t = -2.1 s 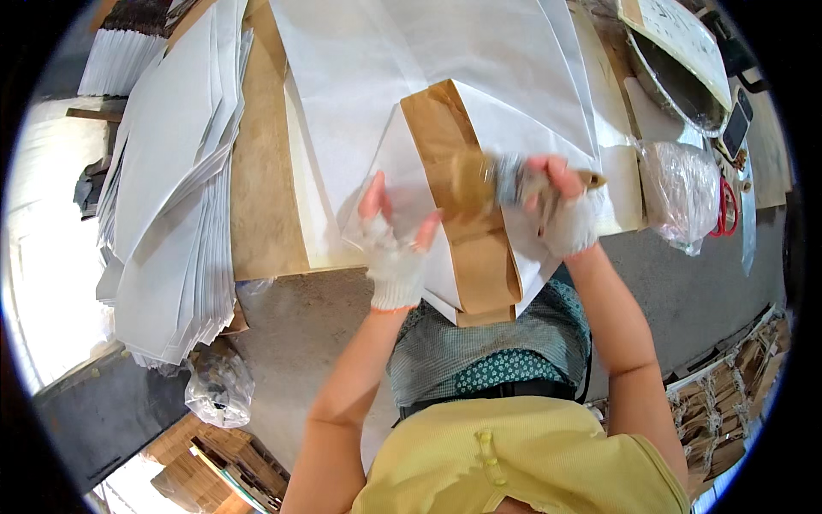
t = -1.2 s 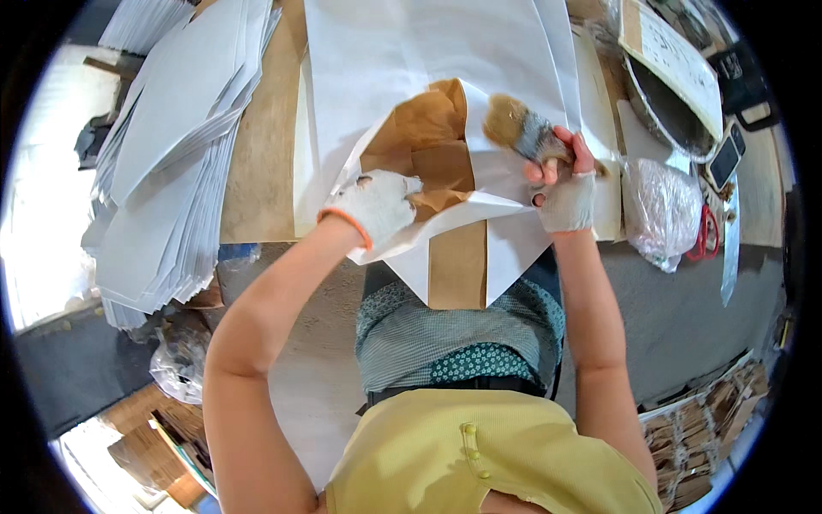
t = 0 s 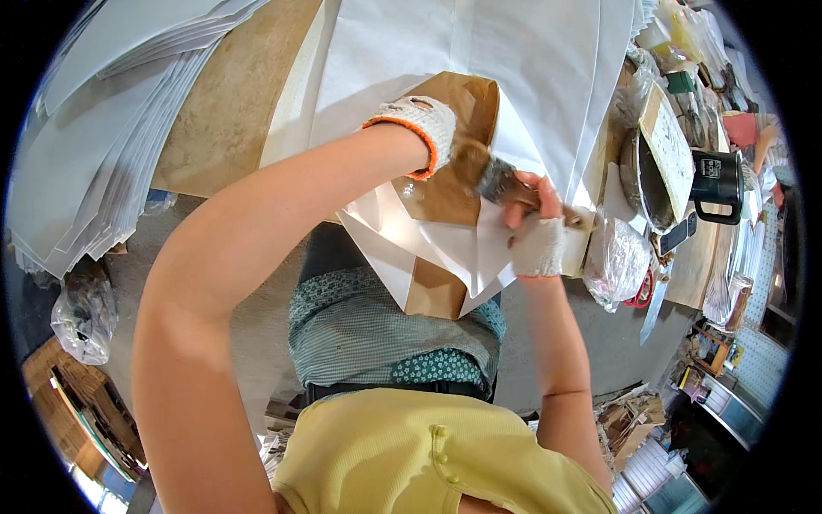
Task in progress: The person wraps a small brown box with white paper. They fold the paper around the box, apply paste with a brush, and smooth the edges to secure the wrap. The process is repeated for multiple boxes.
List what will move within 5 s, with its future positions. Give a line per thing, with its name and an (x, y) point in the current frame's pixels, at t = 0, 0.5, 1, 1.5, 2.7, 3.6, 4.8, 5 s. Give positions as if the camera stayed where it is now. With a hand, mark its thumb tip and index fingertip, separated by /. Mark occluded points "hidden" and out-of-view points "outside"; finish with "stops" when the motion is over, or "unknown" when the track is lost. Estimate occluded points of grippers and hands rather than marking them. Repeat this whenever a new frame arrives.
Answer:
wooden-handled paste brush: (516, 188) (515, 163) (507, 145) (458, 234) (539, 182) (632, 230) (634, 248) (634, 248)
white paper bag with brown lining: (462, 122) (450, 138) (452, 132) (463, 129) (459, 110) (465, 80) (449, 131) (442, 133)
left hand: (436, 154)/(419, 141) (423, 190)/(391, 121) (454, 195)/(423, 124) (408, 131)/(428, 76) (385, 186)/(393, 138) (375, 178)/(387, 136) (371, 245)/(405, 231) (369, 253)/(398, 234)
right hand: (533, 188)/(511, 182) (514, 179)/(502, 156) (538, 166)/(513, 131) (464, 254)/(460, 241) (543, 165)/(535, 176) (619, 220)/(634, 200) (514, 262)/(503, 242) (495, 270)/(498, 258)

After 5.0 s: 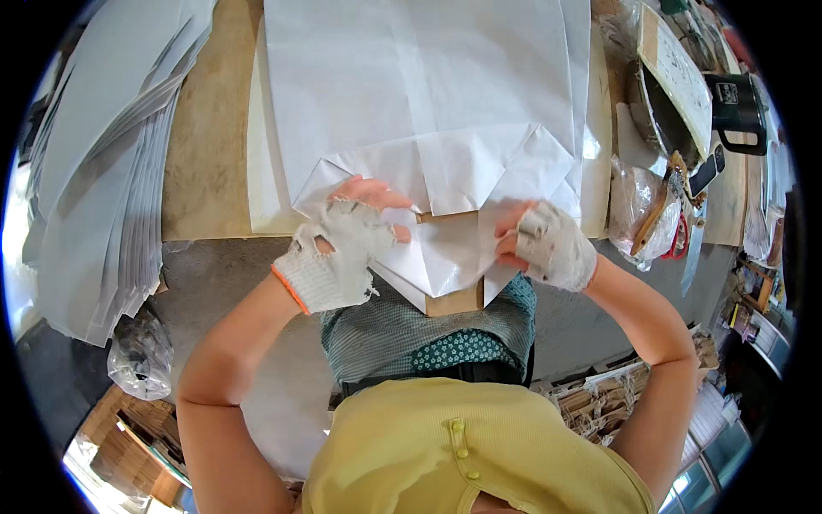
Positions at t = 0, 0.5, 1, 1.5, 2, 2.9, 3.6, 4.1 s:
white paper bag with brown lining: (424, 116) (415, 113) (405, 114) (410, 100) (419, 59) (119, 53) stops
white paper bag with brown lining: (453, 302) (453, 302) (453, 302) (453, 302) (453, 302) (431, 32) (440, 104) (427, 94)
left hand: (372, 259)/(397, 234) (391, 173)/(381, 170) (458, 210)/(457, 160) (402, 222)/(396, 165) (419, 238)/(435, 185) (185, 104)/(194, 88) (392, 235)/(393, 168) (413, 155)/(395, 112)
right hand: (511, 249)/(510, 238) (489, 157)/(498, 154) (473, 170)/(482, 156) (449, 207)/(440, 163) (562, 162)/(575, 136) (542, 150)/(544, 115) (496, 229)/(495, 168) (468, 178)/(476, 178)

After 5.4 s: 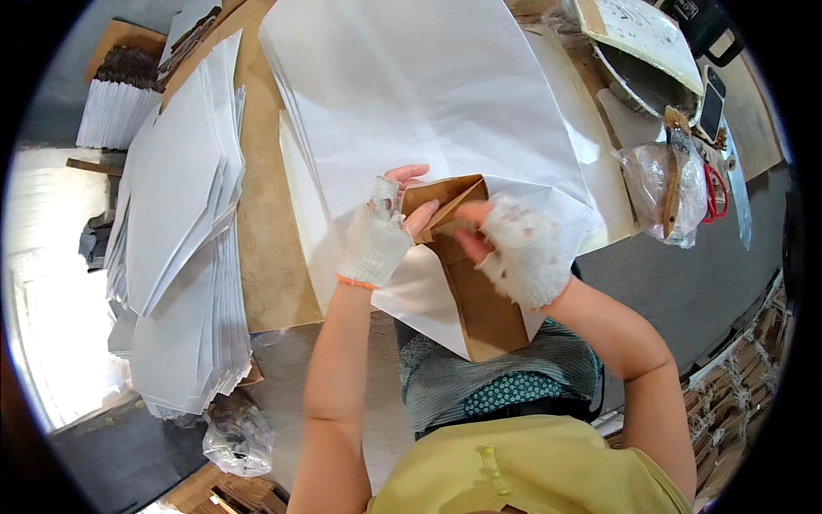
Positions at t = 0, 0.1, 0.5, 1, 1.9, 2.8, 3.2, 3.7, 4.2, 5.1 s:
wooden-handled paste brush: (676, 167) (676, 167) (676, 167) (676, 167) (676, 167) (676, 167) (676, 167) (681, 168) (686, 105) (513, 206)
white paper bag with brown lining: (424, 141) (424, 139) (423, 146) (412, 148) (420, 174) (442, 198) (436, 186) (443, 115) (430, 108) (421, 165)
left hand: (433, 201)/(422, 178) (439, 198)/(427, 181) (443, 203)/(428, 193) (466, 211)/(462, 194) (456, 172)/(444, 162) (418, 297)/(436, 244) (445, 294)/(442, 274) (421, 299)/(413, 267) (422, 307)/(410, 291) (441, 299)/(405, 224)
right hand: (465, 241)/(467, 219) (490, 205)/(497, 176) (498, 204)/(492, 169) (516, 204)/(497, 194) (506, 278)/(509, 269) (560, 250)/(559, 238) (542, 235)/(553, 222) (686, 185)/(676, 164) (675, 96)/(677, 101) (508, 206)/(509, 203)

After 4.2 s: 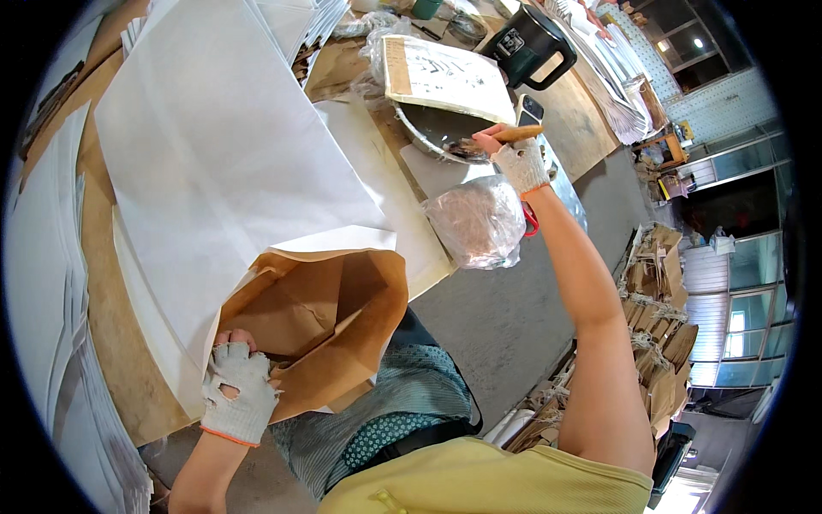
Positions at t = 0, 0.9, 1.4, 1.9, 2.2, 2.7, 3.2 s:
wooden-handled paste brush: (495, 139) (321, 284) (375, 278) (380, 299) (363, 172) (276, 244) (307, 266)
white paper bag with brown lining: (244, 193) (238, 256) (259, 259) (264, 267) (246, 265) (244, 279) (242, 266)
left hand: (274, 389)/(258, 377) (286, 379)/(235, 316) (277, 300)/(262, 300) (259, 294)/(249, 288) (247, 286)/(239, 270) (283, 317)/(215, 288) (260, 342)/(207, 315)
right hand: (482, 134)/(485, 137) (314, 287)/(317, 282) (342, 284)/(343, 283) (364, 301)/(369, 292) (384, 172)/(362, 166) (284, 227)/(267, 225) (328, 249)/(301, 251)

